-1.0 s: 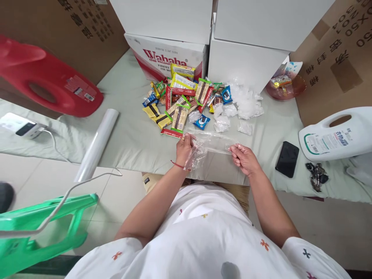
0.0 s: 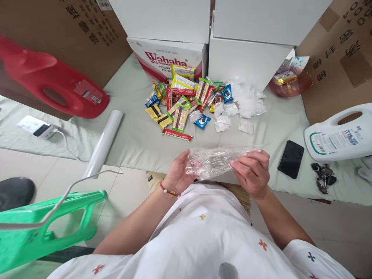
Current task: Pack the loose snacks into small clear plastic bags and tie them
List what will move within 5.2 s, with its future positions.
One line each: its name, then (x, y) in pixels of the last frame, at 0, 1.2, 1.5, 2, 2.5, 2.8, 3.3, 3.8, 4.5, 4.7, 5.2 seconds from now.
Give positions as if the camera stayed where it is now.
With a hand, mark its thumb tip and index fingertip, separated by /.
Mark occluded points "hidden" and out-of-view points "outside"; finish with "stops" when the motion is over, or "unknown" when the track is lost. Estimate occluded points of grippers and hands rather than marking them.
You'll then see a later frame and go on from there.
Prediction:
long red snack packet: (177, 135) (177, 135) (177, 135) (177, 135) (177, 135) (174, 135) (179, 91) (140, 110) (207, 140) (206, 151) (207, 154)
long red snack packet: (184, 92) (184, 92) (184, 92) (184, 92) (184, 92) (184, 92) (180, 89) (137, 105) (207, 137) (206, 147) (206, 151)
long red snack packet: (170, 99) (170, 99) (170, 99) (170, 99) (170, 99) (170, 99) (170, 99) (143, 108) (208, 139) (207, 149) (207, 153)
right hand: (233, 161)/(230, 162) (234, 151)/(234, 157) (237, 150)/(237, 157) (237, 139)/(236, 142) (199, 126)/(200, 126) (177, 137)/(179, 133) (187, 95)/(184, 88) (154, 102)/(150, 97) (215, 139)/(213, 138) (213, 153)/(211, 149) (213, 157)/(211, 150)

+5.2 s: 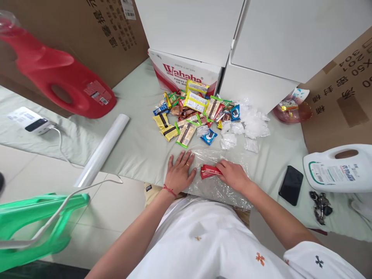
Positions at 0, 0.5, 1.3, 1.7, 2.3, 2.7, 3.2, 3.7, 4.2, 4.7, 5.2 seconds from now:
long red snack packet: (212, 172) (215, 177) (221, 178) stops
dark red snack bar: hidden hidden (187, 116) (189, 118) (207, 119) (220, 169) stops
dark red snack bar: hidden hidden hidden hidden hidden hidden (198, 121) (194, 119) (214, 126) (220, 164) (220, 164)
right hand: (218, 176)/(215, 168) (216, 178)/(215, 165) (211, 154)/(211, 148) (198, 118)/(195, 115) (214, 123)/(213, 119) (233, 170)/(232, 167) (230, 161)/(229, 158) (197, 127)/(194, 121) (222, 131)/(218, 129) (235, 160)/(224, 159) (225, 155)/(222, 147)

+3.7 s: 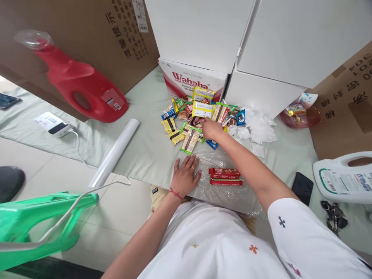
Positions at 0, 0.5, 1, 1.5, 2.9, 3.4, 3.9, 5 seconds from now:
clear plastic wrap sheet: (227, 184) (227, 184) (227, 181) (228, 179) (229, 189) (222, 180) (221, 179) (215, 176)
long red snack packet: (226, 183) (226, 183) (226, 183) (226, 183) (226, 183) (223, 182) (222, 182) (210, 180)
dark red snack bar: (224, 173) (224, 173) (224, 173) (224, 173) (224, 173) (222, 176) (222, 176) (210, 175)
dark red snack bar: (201, 123) (221, 131) (226, 168) (226, 168) (226, 168) (222, 173) (222, 172) (212, 171)
left hand: (200, 171)/(200, 158) (199, 171)/(200, 158) (199, 156)/(204, 148) (215, 152)/(214, 154) (208, 185)/(222, 185) (209, 185)/(218, 183) (207, 195)/(212, 188) (197, 166)/(194, 169)
right hand: (204, 131)/(201, 125) (228, 136)/(224, 134) (241, 165)/(230, 163) (231, 159)/(228, 151) (248, 210)/(241, 208) (238, 169)/(236, 172) (238, 168)/(236, 172) (214, 178)/(209, 171)

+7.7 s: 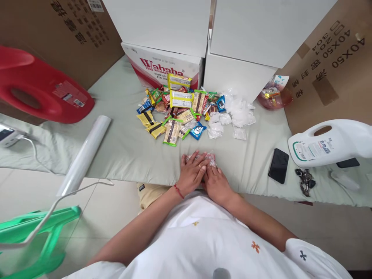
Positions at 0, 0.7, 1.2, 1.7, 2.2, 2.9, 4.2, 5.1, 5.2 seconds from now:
clear plastic wrap sheet: (202, 161) (202, 162) (204, 163) (265, 134) (273, 94) stops
long red snack packet: hidden hidden (202, 165) (263, 135) hidden hidden hidden hidden hidden
dark red snack bar: hidden hidden (204, 163) (265, 134) hidden hidden hidden hidden hidden
dark red snack bar: hidden hidden (206, 160) (267, 132) hidden hidden hidden hidden hidden
clear plastic wrap sheet: hidden hidden hidden (241, 118) (231, 134) (213, 159) (218, 164) (214, 165) (212, 168)
left hand: (201, 166)/(209, 158) (203, 168)/(205, 155) (198, 155)/(198, 145) (202, 160)/(199, 152) (178, 174)/(165, 184) (210, 159)/(209, 162) (198, 165)/(194, 164) (190, 157)/(186, 162) (187, 157)/(182, 162)
right hand: (201, 185)/(198, 167) (205, 172)/(201, 156) (214, 163)/(204, 160) (271, 131)/(269, 136) unknown

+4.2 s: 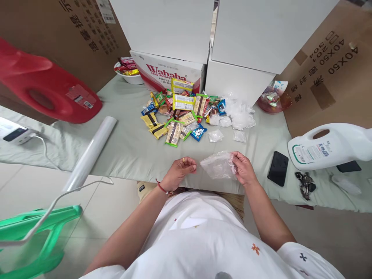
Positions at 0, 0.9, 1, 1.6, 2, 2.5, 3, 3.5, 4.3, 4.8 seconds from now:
clear plastic wrap sheet: (218, 165) (214, 166) (212, 169) (207, 169) (220, 164) (212, 164) (205, 166) (230, 183) hidden hidden
clear plastic wrap sheet: (216, 136) (216, 136) (216, 136) (216, 136) (216, 136) (216, 136) (216, 136) (216, 136) (216, 137) (226, 154)
left hand: (199, 165)/(194, 164) (191, 157)/(187, 162) (188, 156)/(183, 161) (190, 158)/(186, 162) (195, 174)/(192, 169) (191, 144)/(185, 149) (185, 140)/(180, 146) (242, 192)/(241, 190) (215, 138)/(217, 139) (220, 156)/(220, 154)
right hand: (230, 156)/(230, 158) (234, 164)/(234, 161) (234, 166)/(234, 163) (217, 165)/(218, 156) (231, 154)/(232, 154) (244, 145)/(241, 144) (223, 162)/(225, 157) (235, 181)/(232, 170) (256, 197)/(253, 195) (239, 165)/(234, 161)

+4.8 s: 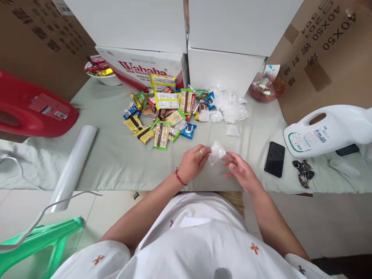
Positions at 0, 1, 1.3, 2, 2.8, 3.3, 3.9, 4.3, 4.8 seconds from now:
clear plastic wrap sheet: (217, 153) (208, 167) (201, 174) (199, 174) (199, 160) (192, 162) (203, 170) (203, 160) (189, 169)
left hand: (210, 155)/(211, 154) (206, 166)/(200, 168) (183, 166)/(184, 166) (185, 158)/(184, 162) (163, 143)/(170, 146) (151, 142)/(158, 141) (212, 157)/(205, 152) (179, 148)/(174, 155) (168, 150)/(166, 155)
right hand: (231, 164)/(226, 159) (213, 164)/(215, 166) (218, 168)/(220, 170) (216, 157)/(218, 158) (241, 157)/(241, 156) (232, 170)/(224, 170) (235, 182)/(225, 185) (244, 152)/(238, 156) (206, 196)/(197, 187)

